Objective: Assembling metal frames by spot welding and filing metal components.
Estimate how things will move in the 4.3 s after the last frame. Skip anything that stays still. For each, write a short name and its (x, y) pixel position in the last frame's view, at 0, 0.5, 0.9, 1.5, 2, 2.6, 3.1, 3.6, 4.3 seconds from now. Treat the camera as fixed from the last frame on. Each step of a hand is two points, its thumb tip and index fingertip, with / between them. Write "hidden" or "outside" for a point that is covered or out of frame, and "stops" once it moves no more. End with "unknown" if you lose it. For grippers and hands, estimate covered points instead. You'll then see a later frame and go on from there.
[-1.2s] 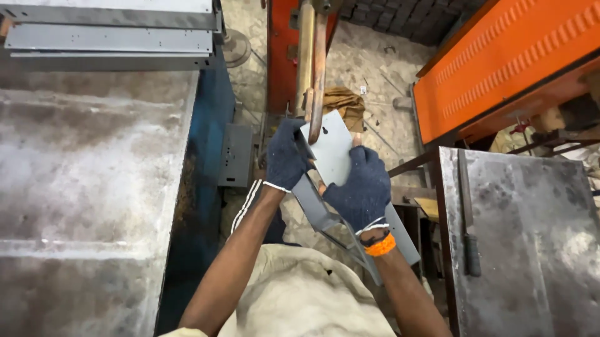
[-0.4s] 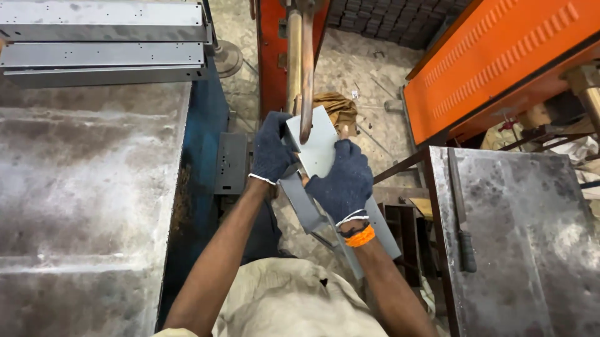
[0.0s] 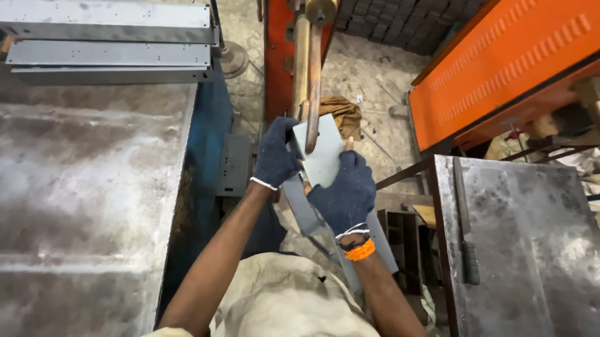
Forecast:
grey sheet-metal frame: (325, 178) (328, 182) (328, 185) (330, 187) (336, 188) (342, 188) (344, 186) (344, 184) (339, 185)
left hand: (304, 160)/(296, 128) (306, 161)/(297, 131) (307, 165)/(294, 133) (307, 170)/(294, 138) (316, 174)/(297, 139) (325, 175)/(301, 144) (321, 174)/(303, 145) (322, 175)/(300, 146) (318, 172)/(301, 136)
right hand: (309, 183)/(351, 142) (312, 185)/(346, 149) (313, 194)/(353, 142) (316, 192)/(350, 150) (323, 195)/(356, 139) (332, 195)/(359, 139) (331, 193)/(360, 139) (333, 194)/(354, 137) (326, 194)/(360, 139)

